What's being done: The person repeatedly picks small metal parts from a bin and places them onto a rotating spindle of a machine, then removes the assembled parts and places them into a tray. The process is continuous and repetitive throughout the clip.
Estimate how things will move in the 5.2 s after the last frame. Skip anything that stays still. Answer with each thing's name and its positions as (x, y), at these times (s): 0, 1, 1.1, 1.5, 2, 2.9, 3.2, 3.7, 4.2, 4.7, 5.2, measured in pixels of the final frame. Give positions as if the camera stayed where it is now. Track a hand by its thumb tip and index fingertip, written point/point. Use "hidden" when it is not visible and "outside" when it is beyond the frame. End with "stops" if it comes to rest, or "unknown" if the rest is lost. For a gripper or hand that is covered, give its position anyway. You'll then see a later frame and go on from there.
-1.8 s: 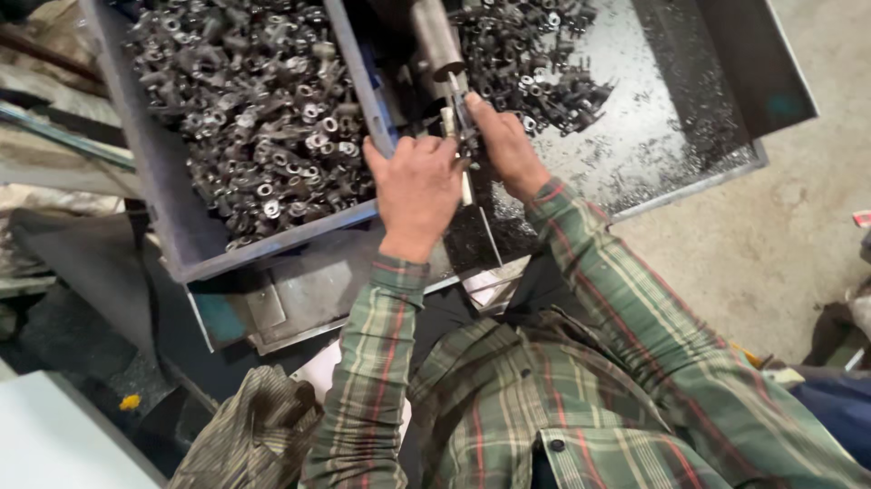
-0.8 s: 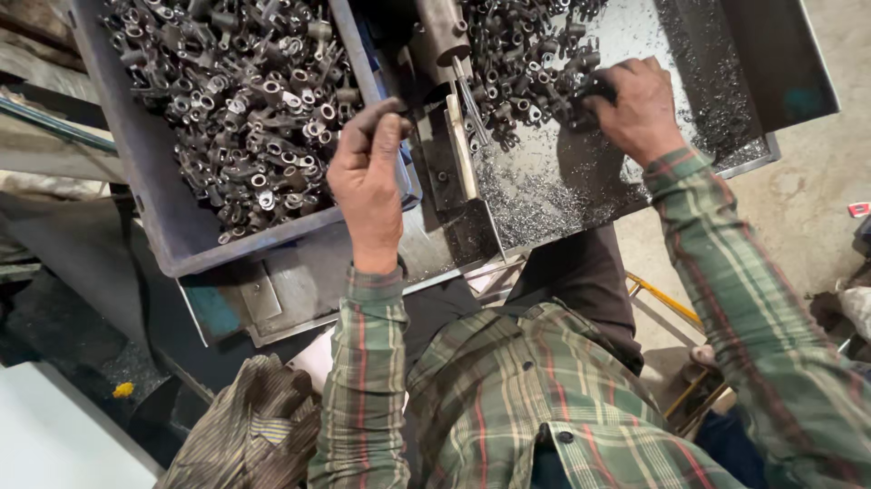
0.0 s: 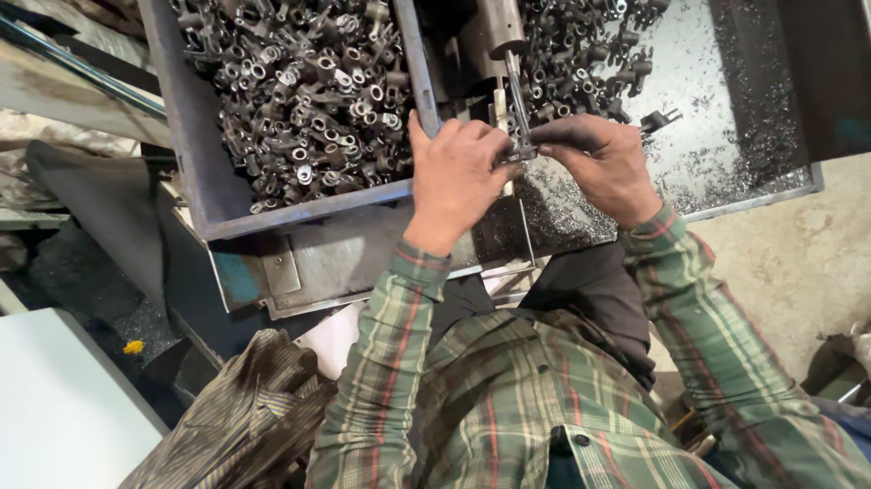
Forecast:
small forked metal part: (524, 151) (514, 121) (511, 122) (506, 140) hidden hidden hidden hidden hidden hidden hidden
small forked metal part: hidden hidden hidden hidden (594, 154) (528, 146) (526, 136) (506, 125) (399, 104) hidden hidden
small forked metal part: (657, 121) (657, 121) (657, 121) (657, 121) (657, 121) (657, 121) (657, 121) (657, 121) (652, 120) (539, 158) (519, 133)
left hand: (521, 170)/(503, 146) (490, 134)/(495, 118) (490, 134)/(491, 119) (490, 151)/(484, 140) (510, 153)/(500, 129) (498, 148)/(503, 143) (495, 143)/(503, 129) (488, 142)/(489, 124) (369, 98)/(387, 82) (523, 176)/(503, 148) (499, 151)/(502, 146)
right hand: (544, 150)/(536, 134) (533, 116)/(535, 98) (527, 114)/(531, 94) (570, 175)/(575, 149) (615, 162)/(616, 147) (552, 151)/(549, 127) (549, 142)/(544, 117) (525, 136)/(527, 99) (657, 131)/(663, 104) (561, 142)/(551, 157) (525, 111)/(532, 149)

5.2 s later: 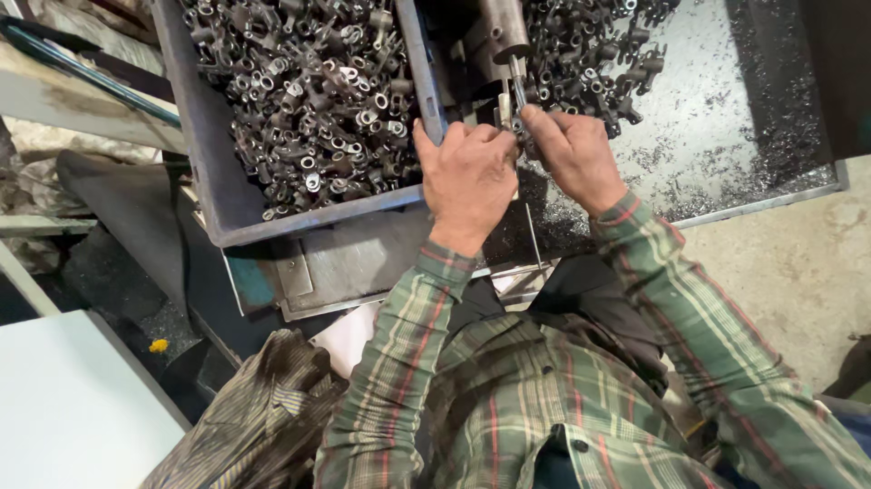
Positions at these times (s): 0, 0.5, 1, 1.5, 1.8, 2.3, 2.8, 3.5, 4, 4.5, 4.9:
small forked metal part: hidden hidden hidden (598, 141) (532, 142) (529, 124) (522, 117) hidden hidden hidden hidden
small forked metal part: hidden hidden hidden hidden hidden hidden hidden (642, 105) (533, 151) (531, 143) (527, 123)
left hand: (507, 154)/(510, 148) (506, 136)/(503, 133) (482, 137)/(486, 128) (532, 162)/(516, 138) (517, 157)/(512, 149) (506, 139)/(509, 132) (507, 129)/(502, 124) (441, 112)/(431, 85) (526, 171)/(504, 133) (515, 153)/(502, 117) (514, 136)/(498, 102)
right hand: (533, 112)/(542, 150) (536, 90)/(517, 119) (574, 135)/(571, 156) (612, 146)/(618, 133) (551, 145)/(550, 125) (550, 125)/(548, 108) (540, 118)/(540, 100) (639, 111)/(654, 106) (555, 129)/(566, 137) (555, 115)/(565, 134) (556, 90)/(533, 124)

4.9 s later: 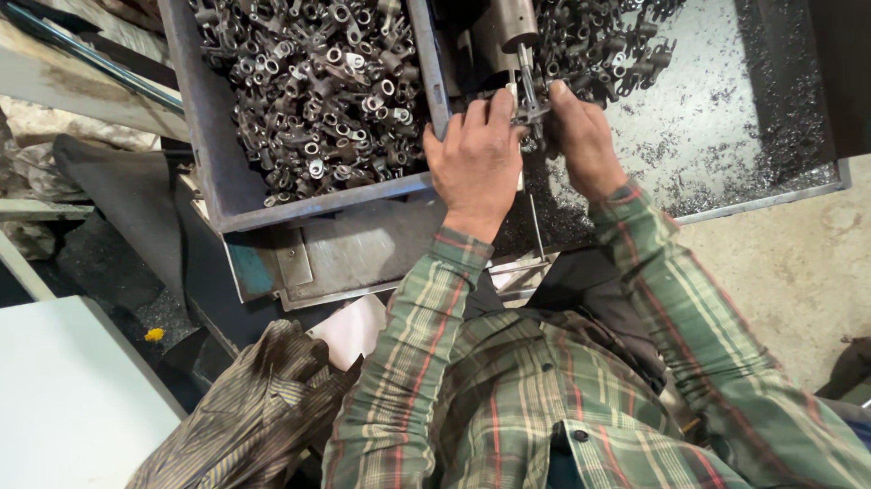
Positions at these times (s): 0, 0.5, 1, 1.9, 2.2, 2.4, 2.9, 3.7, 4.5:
small forked metal part: hidden hidden (636, 82) (537, 146) (537, 145) (542, 148) (538, 135) (533, 122) hidden
left hand: (519, 129)/(504, 94) (514, 125)/(507, 111) (413, 102)/(422, 84) (529, 158)/(513, 115) (533, 160)/(521, 117) (527, 149)/(524, 127) (520, 137)/(508, 125) (520, 140)/(515, 107) (534, 151)/(518, 124)
right hand: (562, 84)/(537, 118) (554, 81)/(527, 113) (617, 78)/(621, 104) (559, 137)/(554, 127) (548, 144)/(548, 121) (558, 155)/(557, 131) (559, 142)/(564, 120) (551, 119)/(556, 97) (573, 133)/(574, 152)

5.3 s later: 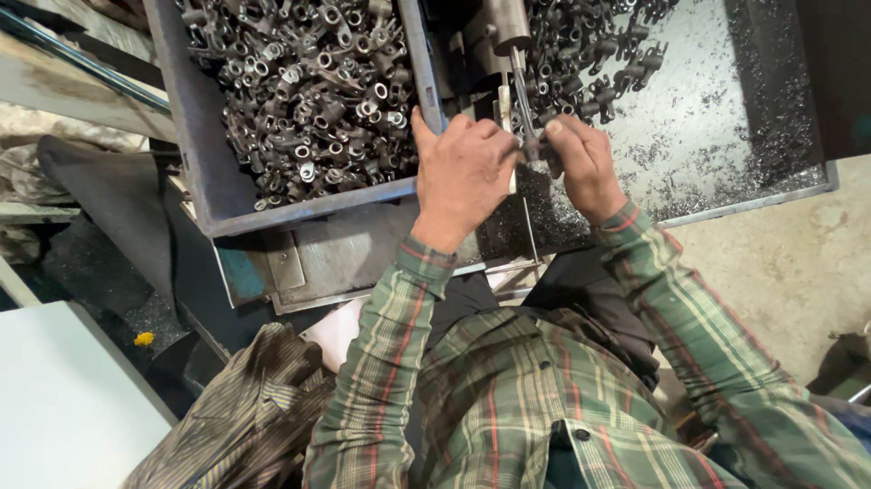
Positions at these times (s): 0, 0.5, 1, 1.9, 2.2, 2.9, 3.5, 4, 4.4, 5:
small forked metal part: (533, 147) (524, 115) (521, 123) hidden hidden hidden hidden hidden hidden hidden
small forked metal part: hidden hidden hidden (546, 123) (546, 168) (530, 145) (522, 119) (513, 158) hidden hidden
handful of dark metal parts: hidden hidden hidden hidden hidden hidden hidden hidden outside (599, 88)
left hand: (517, 155)/(509, 149) (500, 128)/(502, 119) (495, 138)/(493, 128) (494, 119)/(488, 103) (536, 178)/(511, 120) (515, 158)/(506, 127) (504, 130)/(503, 119) (489, 172)/(483, 157) (405, 118)/(357, 90) (402, 119)/(360, 87)
right hand: (555, 121)/(545, 145) (537, 80)/(521, 123) (555, 119)/(541, 126) (551, 153)/(544, 140) (568, 165)/(564, 158) (550, 139)/(545, 134) (547, 113)/(542, 101) (555, 164)/(544, 145) (508, 20)/outside (551, 106)/(558, 84)

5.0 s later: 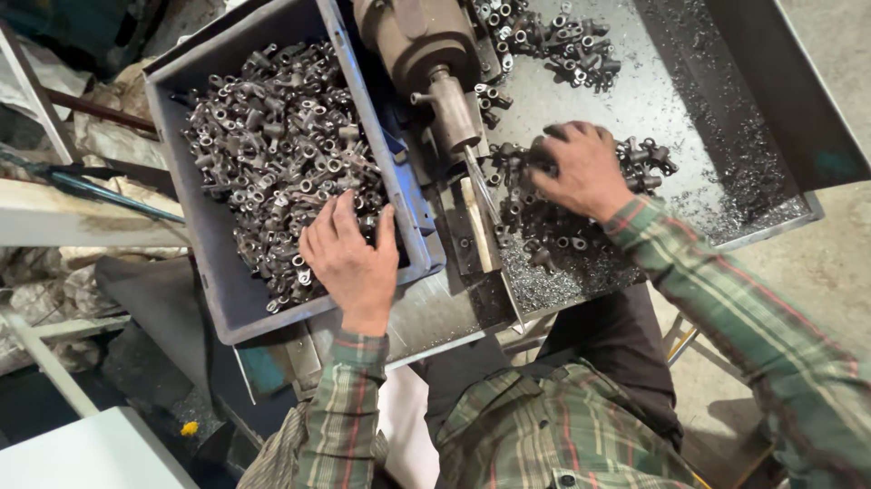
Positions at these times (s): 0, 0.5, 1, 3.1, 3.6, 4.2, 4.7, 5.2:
handful of dark metal parts: (558, 160) (563, 192) (563, 192) hidden hidden hidden hidden hidden
handful of dark metal parts: hidden outside outside (577, 109) hidden hidden hidden hidden
small bunch of dark metal parts: hidden hidden hidden hidden (556, 62) (580, 109) (588, 118) hidden
left hand: (388, 210)/(347, 191) (392, 218)/(353, 202) (390, 239)/(360, 221) (388, 238)/(359, 221) (388, 210)/(359, 198) (390, 195)/(361, 188) (436, 200)/(416, 203) (453, 206)/(436, 181)
right hand: (531, 168)/(535, 147) (522, 119)/(529, 106) outside unknown

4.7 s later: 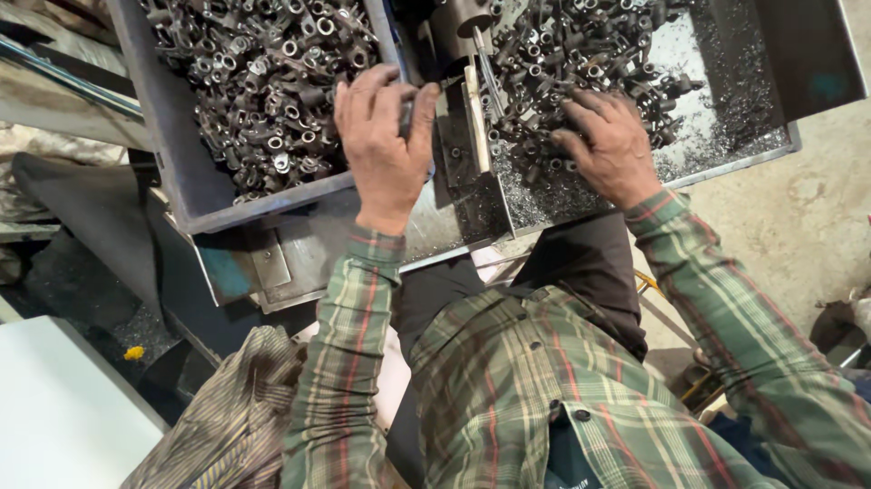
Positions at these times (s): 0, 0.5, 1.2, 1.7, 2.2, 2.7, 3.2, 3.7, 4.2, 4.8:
small forked metal part: (572, 129) (573, 135) (512, 141) (503, 133) (509, 133) (506, 122) (503, 118) (507, 109) (518, 105) (462, 124)
left hand: (432, 94)/(408, 100) (449, 104)/(434, 73) (512, 162)/(474, 89) (492, 148)/(470, 103) (507, 141)/(479, 96) (489, 130)/(469, 108) (476, 115)/(463, 96) (475, 131)/(485, 103) (498, 115)/(496, 103) (445, 139)/(438, 126)
right hand: (558, 135)/(569, 102) (571, 147)/(576, 131) (536, 144)/(532, 124) (520, 133)/(521, 115) (524, 132)/(528, 102) (529, 126)/(528, 104) (519, 116)/(522, 96) (531, 109)/(527, 90) (538, 97)/(542, 83) (485, 134)/(480, 109)

